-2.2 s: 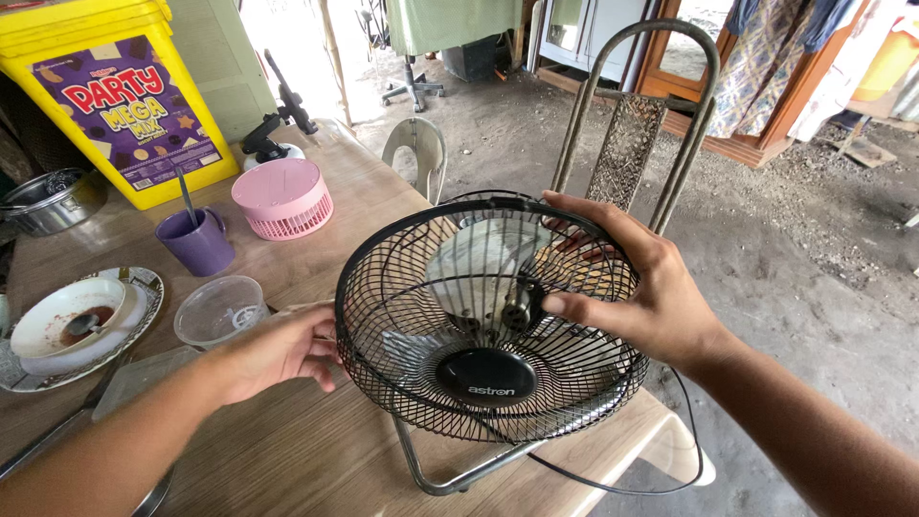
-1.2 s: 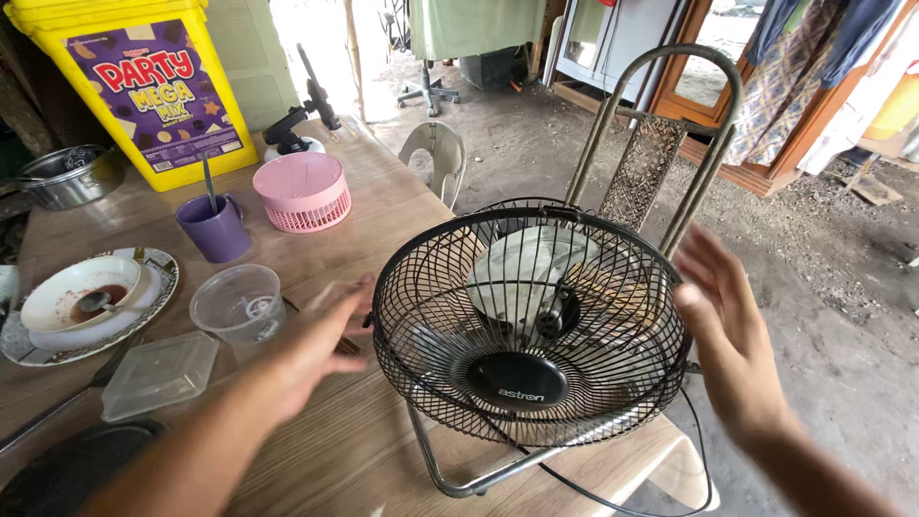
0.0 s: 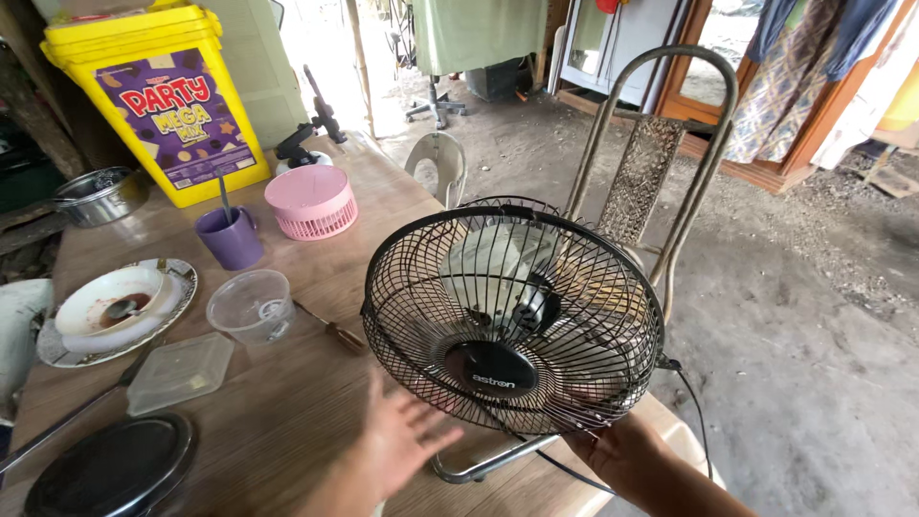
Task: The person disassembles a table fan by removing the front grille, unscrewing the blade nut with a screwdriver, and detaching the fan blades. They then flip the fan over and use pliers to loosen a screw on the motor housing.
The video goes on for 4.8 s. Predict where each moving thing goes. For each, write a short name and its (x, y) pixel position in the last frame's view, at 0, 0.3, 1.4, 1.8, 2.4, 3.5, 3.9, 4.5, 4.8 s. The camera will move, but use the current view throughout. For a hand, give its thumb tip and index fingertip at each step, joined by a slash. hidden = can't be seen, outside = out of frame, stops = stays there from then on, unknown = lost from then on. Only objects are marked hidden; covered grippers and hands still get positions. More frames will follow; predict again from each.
black table fan with chrome stand: (520, 319) (514, 316) (510, 276) (502, 266) (486, 253) (486, 250) (488, 257) (513, 294) (515, 305)
black Astron front fan grille: (495, 353) (491, 348) (493, 273) (483, 253) (458, 226) (454, 218) (460, 237) (499, 308) (501, 332)
gray three-blade fan propeller: (503, 310) (500, 309) (496, 253) (489, 243) (466, 227) (460, 221) (462, 237) (501, 280) (500, 296)
left hand: (369, 370)/(420, 390) (412, 391)/(496, 406) (443, 340)/(512, 378) (504, 374)/(512, 383) (488, 350)/(442, 357) (488, 331)/(408, 287) (464, 372)/(400, 312) (415, 257)/(384, 229) (431, 280)/(374, 242)
right hand: (586, 403)/(571, 399) (625, 403)/(623, 367) (613, 245)/(585, 262) (596, 213)/(564, 246) (549, 178)/(555, 219) (539, 177)/(583, 214) (560, 202)/(606, 230) (635, 301)/(623, 303) (627, 327)/(624, 346)

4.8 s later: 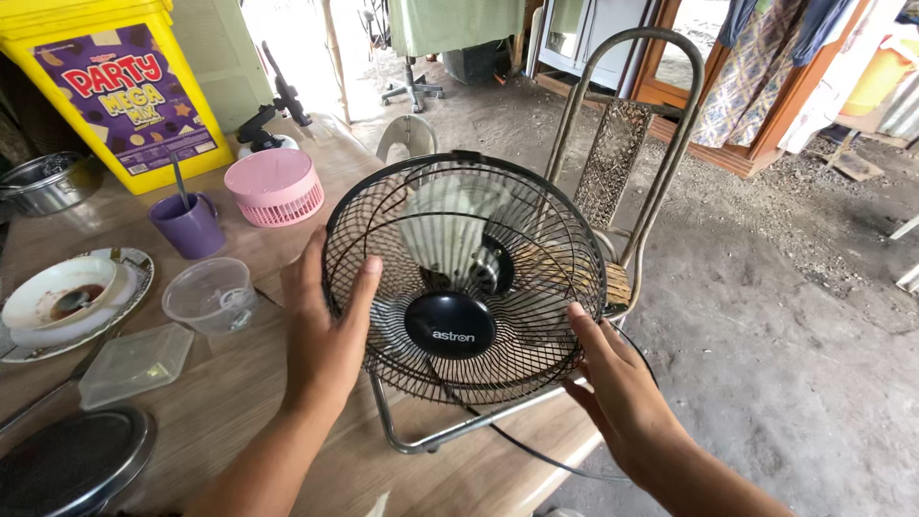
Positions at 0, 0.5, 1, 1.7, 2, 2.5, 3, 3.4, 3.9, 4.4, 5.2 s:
black table fan with chrome stand: (477, 287) (474, 301) (468, 306) (466, 289) stops
black Astron front fan grille: (452, 313) (442, 338) (439, 344) (322, 304) (211, 37) (313, 158) (354, 251) (345, 256) stops
gray three-blade fan propeller: (459, 279) (453, 293) (450, 295) (457, 293) (457, 293) (457, 293) (459, 299) (458, 296) (451, 297) (452, 292) (440, 288)
left hand: (378, 263)/(322, 225) (347, 261)/(319, 248) (365, 245)/(318, 221) (125, 186)/(139, 201) outside/(45, 33) (232, 104)/(266, 136) (296, 265)/(295, 279) (311, 295)/(319, 298) (356, 314)/(351, 283) (442, 247)/(429, 234) (467, 331)/(477, 304)
right hand: (576, 306)/(579, 325) (570, 376)/(588, 358) (618, 358)/(601, 353) (548, 206)/(534, 232) (490, 236)/(479, 246) (452, 293)/(470, 276) (479, 333)/(491, 304) (495, 320)/(497, 308) (497, 327)/(498, 320) (500, 308)/(501, 292) (500, 338)/(501, 298)

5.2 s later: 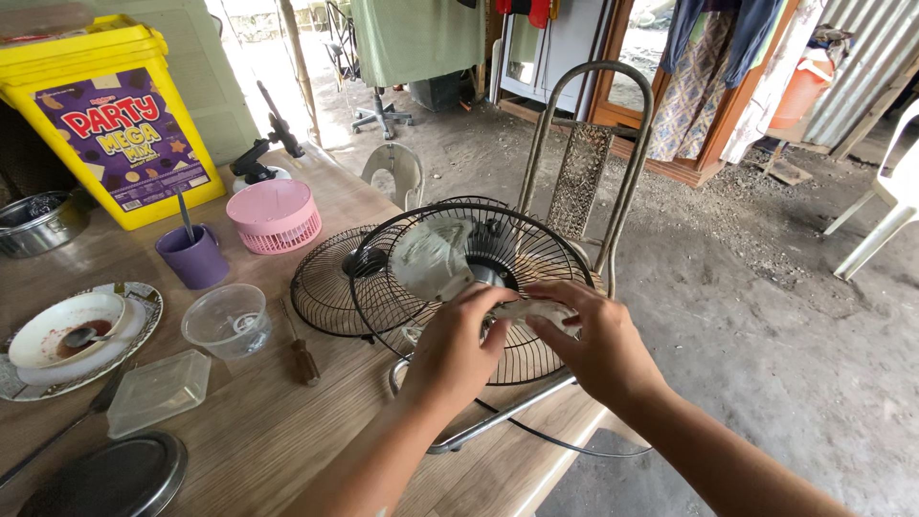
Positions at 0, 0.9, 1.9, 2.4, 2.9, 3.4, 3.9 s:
brown-handled screwdriver: (299, 346) (295, 341) (269, 354) (423, 331) (467, 331) (469, 331) (475, 336)
left hand: (505, 319)/(511, 296) (324, 365)/(280, 352) (274, 375)/(274, 400) (409, 372)/(398, 369) (453, 346)/(440, 378) (459, 352)/(445, 384) (465, 365)/(459, 393)
right hand: (532, 322)/(529, 290) (397, 343)/(388, 316) (562, 250)/(594, 200) (539, 253)/(558, 212) (543, 250)/(546, 229) (545, 249)/(540, 234) (540, 249)/(540, 234)

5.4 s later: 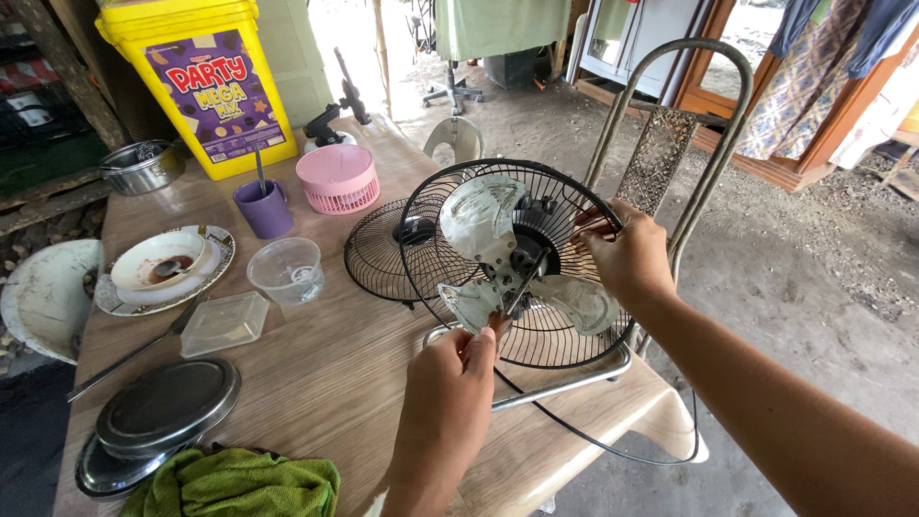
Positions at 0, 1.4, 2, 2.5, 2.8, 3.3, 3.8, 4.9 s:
brown-handled screwdriver: (505, 313) (503, 314) (506, 289) (496, 297) (505, 316) (503, 297) (498, 305) (502, 310)
left hand: (487, 333)/(493, 370) (486, 326)/(490, 363) (491, 317)/(474, 317) (480, 307)/(476, 332) (490, 327)/(515, 348) (497, 320)/(481, 305) (479, 313)/(494, 336) (502, 326)/(484, 336)

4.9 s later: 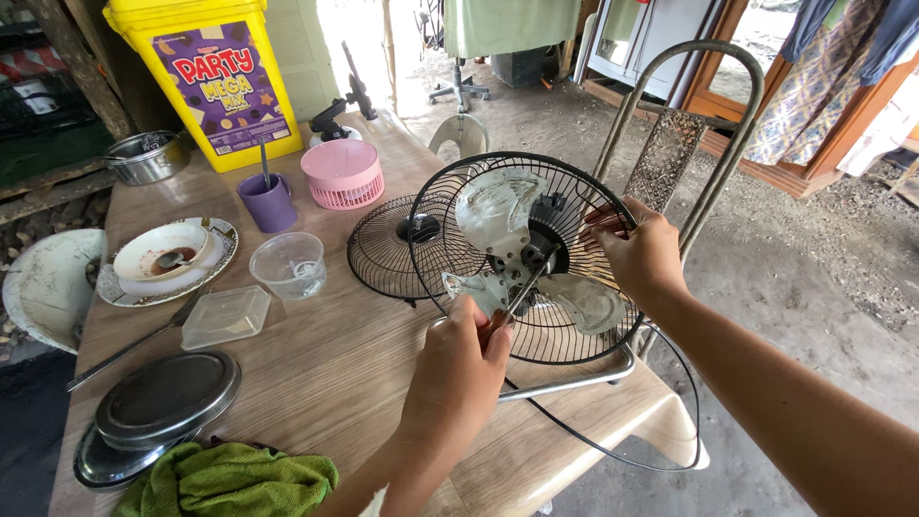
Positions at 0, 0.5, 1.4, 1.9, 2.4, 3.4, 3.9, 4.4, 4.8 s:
black table fan with chrome stand: (536, 266) (536, 265) (535, 265) (537, 265) (538, 259) (501, 274) (501, 274) (501, 274) hidden
brown-handled screwdriver: (508, 312) (514, 308) (518, 308) (516, 307) (511, 293) (354, 353) (348, 374) (348, 374) hidden
left hand: (507, 328)/(488, 338) (512, 324)/(498, 338) (514, 321)/(504, 336) (509, 321)/(498, 337) (505, 309)/(488, 308) (354, 362)/(335, 373) (253, 360)/(254, 350) outside outside
right hand: (595, 231)/(593, 219) (595, 234)/(597, 219) (593, 231)/(595, 217) (595, 230)/(597, 210) (598, 226)/(596, 212) (486, 275)/(487, 237) (348, 341)/(347, 304) outside outside

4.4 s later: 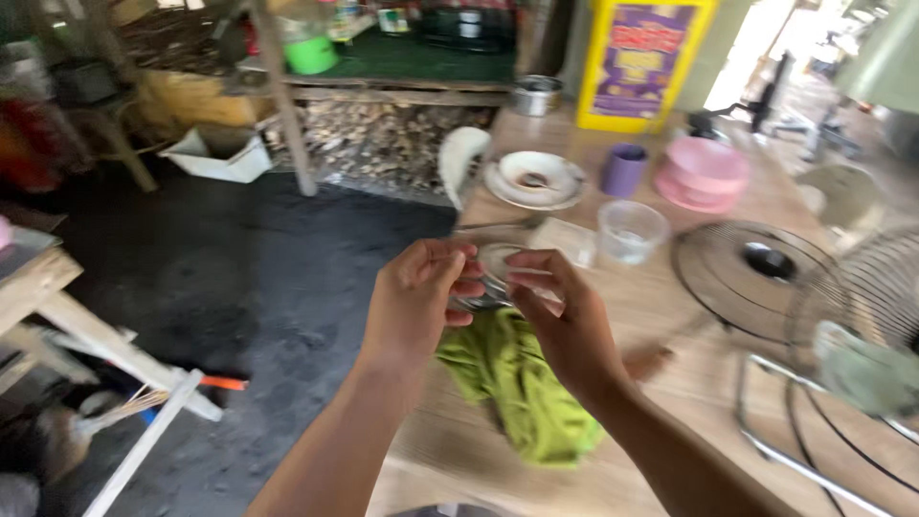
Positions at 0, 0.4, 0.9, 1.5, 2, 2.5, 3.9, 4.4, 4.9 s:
left hand: (457, 253)/(473, 254) (183, 205)/(208, 232) (130, 107)/(145, 119) outside outside outside outside outside outside
right hand: (512, 288)/(513, 267) (240, 200)/(244, 222) (173, 102)/(169, 122) (313, 1)/(309, 5) outside outside outside outside outside

